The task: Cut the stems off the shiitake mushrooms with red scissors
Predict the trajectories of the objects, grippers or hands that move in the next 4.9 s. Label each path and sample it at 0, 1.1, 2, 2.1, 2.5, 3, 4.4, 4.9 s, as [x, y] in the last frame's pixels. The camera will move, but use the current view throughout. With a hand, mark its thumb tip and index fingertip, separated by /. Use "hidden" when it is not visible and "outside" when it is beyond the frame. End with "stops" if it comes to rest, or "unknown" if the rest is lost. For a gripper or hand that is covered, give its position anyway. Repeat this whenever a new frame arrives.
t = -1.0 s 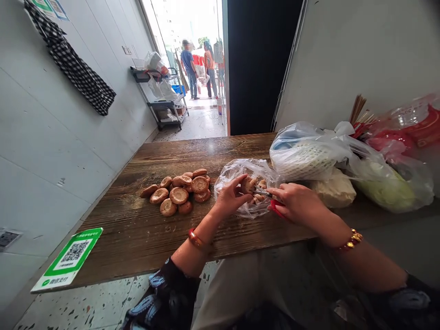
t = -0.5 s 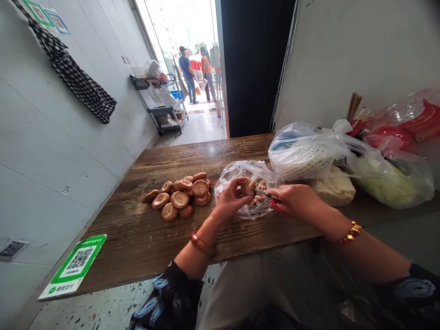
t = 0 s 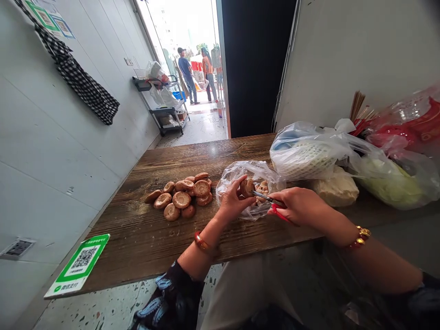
shiitake mushroom: [247, 187] [251, 186] [247, 186] [247, 186] [250, 185] [250, 185] [231, 176] [182, 173]
left hand: [257, 200]/[247, 176] [255, 197]/[250, 178] [256, 198]/[248, 178] [256, 199]/[247, 179] [253, 194]/[249, 176] [252, 193]/[249, 177] [233, 182]/[227, 168] [188, 176]/[178, 166]

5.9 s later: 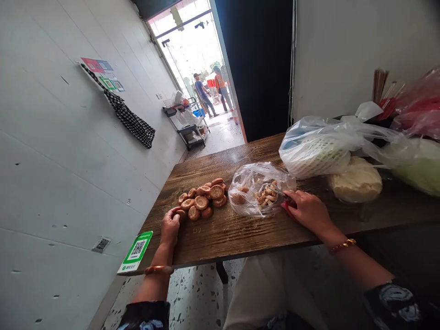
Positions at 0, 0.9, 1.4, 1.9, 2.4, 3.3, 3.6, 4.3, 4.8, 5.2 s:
shiitake mushroom: hidden hidden hidden hidden [245, 187] [244, 182] [248, 184] [250, 189] [253, 191] [254, 193]
left hand: [181, 213]/[180, 208] [252, 206]/[256, 208] [235, 205]/[232, 210] [239, 193]/[241, 192] [245, 191]/[250, 189] [236, 176]/[245, 175] [243, 182]/[247, 174] [245, 184]/[253, 180] [248, 185]/[256, 183] [249, 187]/[259, 187]

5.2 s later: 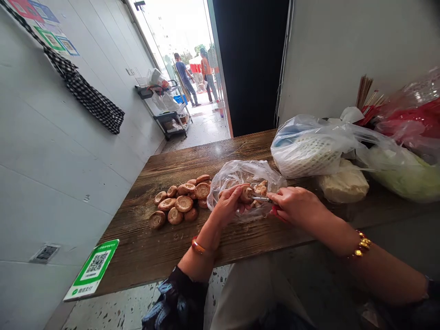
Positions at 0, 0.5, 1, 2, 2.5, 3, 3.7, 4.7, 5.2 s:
red-handled scissors: [270, 202] [272, 203] [273, 206] [271, 206] [267, 205] [265, 203] [265, 198] [280, 198] [281, 201]
shiitake mushroom: [247, 194] [245, 191] [246, 189] [246, 187] [245, 188] [243, 187] [242, 186] [233, 186] [167, 198]
left hand: [243, 188]/[251, 187] [242, 187]/[248, 185] [246, 193]/[249, 180] [249, 197]/[243, 177] [253, 200]/[243, 181] [250, 196]/[240, 179] [247, 195]/[240, 178] [239, 193]/[232, 178] [172, 199]/[165, 193]
right hand: [275, 207]/[269, 198] [275, 210]/[272, 200] [269, 212]/[268, 204] [268, 213]/[270, 210] [262, 213]/[265, 208] [262, 208]/[263, 203] [257, 196]/[254, 207] [278, 207]/[280, 193] [279, 206]/[280, 193]

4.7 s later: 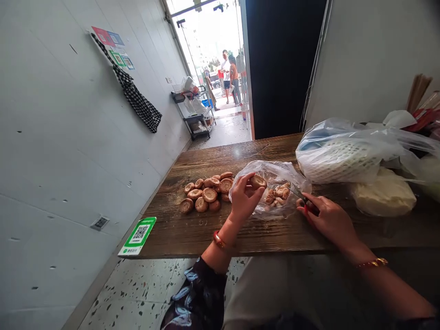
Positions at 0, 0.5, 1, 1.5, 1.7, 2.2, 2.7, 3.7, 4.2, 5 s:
red-handled scissors: [304, 201] [304, 203] [305, 204] [305, 203] [306, 203] [305, 201] [304, 205] [295, 199] [297, 200] [288, 202]
shiitake mushroom: [258, 182] [196, 187] stops
shiitake mushroom: hidden [250, 193] [250, 193] [246, 188] [245, 186] [268, 181] [270, 185] [274, 187] [272, 184] [268, 185]
left hand: [262, 188]/[257, 174] [200, 188]/[194, 182] [239, 188]/[241, 183] [246, 195]/[252, 187] [246, 191]/[251, 186] [266, 180]/[267, 172] [273, 192]/[270, 174] [279, 195]/[275, 178] [274, 192]/[272, 178] [277, 196]/[267, 175]
right hand: [301, 209]/[303, 195] [301, 208]/[303, 195] [302, 206]/[303, 194] [302, 206]/[302, 194] [302, 206]/[302, 194] [301, 207]/[301, 193] [301, 210]/[299, 195] [301, 202]/[298, 197] [299, 205]/[298, 198] [287, 207]/[291, 204]

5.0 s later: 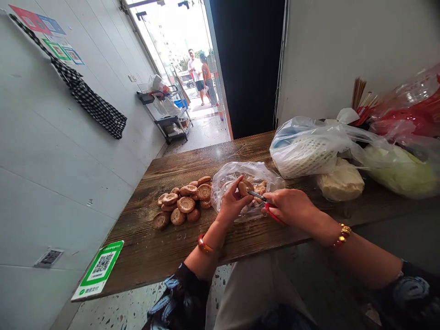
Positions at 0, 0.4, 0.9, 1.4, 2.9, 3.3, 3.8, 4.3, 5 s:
red-handled scissors: [265, 202] [270, 199] [275, 195] [273, 197] [272, 195] [275, 194] [264, 193] [262, 197] [280, 203]
shiitake mushroom: [245, 188] [244, 187] [248, 193] [250, 196] [246, 186] [241, 184] [243, 184] [241, 185] hidden
left hand: [254, 198]/[244, 177] [247, 191]/[242, 179] [244, 188]/[251, 183] [247, 190]/[256, 188] [244, 190]/[245, 178] [238, 189]/[238, 177] [244, 191]/[241, 177] [243, 190]/[241, 178] unknown
right hand: [265, 207]/[268, 203] [272, 206]/[269, 196] [284, 199]/[278, 193] [282, 200]/[277, 195] [265, 201]/[259, 202] [275, 199]/[274, 190] [270, 198]/[265, 189] [264, 200]/[263, 195] [279, 207]/[279, 195]

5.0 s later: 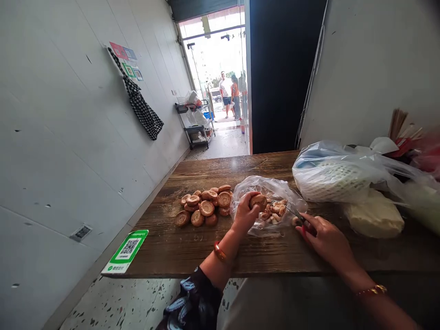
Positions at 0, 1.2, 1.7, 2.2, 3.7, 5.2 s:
red-handled scissors: [302, 223] [309, 226] [305, 223] [313, 222] [366, 230] [366, 230]
shiitake mushroom: hidden [184, 188] [172, 210] [177, 206] stops
right hand: [300, 227]/[301, 215] [301, 227]/[301, 216] [301, 228]/[301, 216] [303, 224]/[306, 210] [303, 228]/[297, 217] [296, 233]/[289, 222]

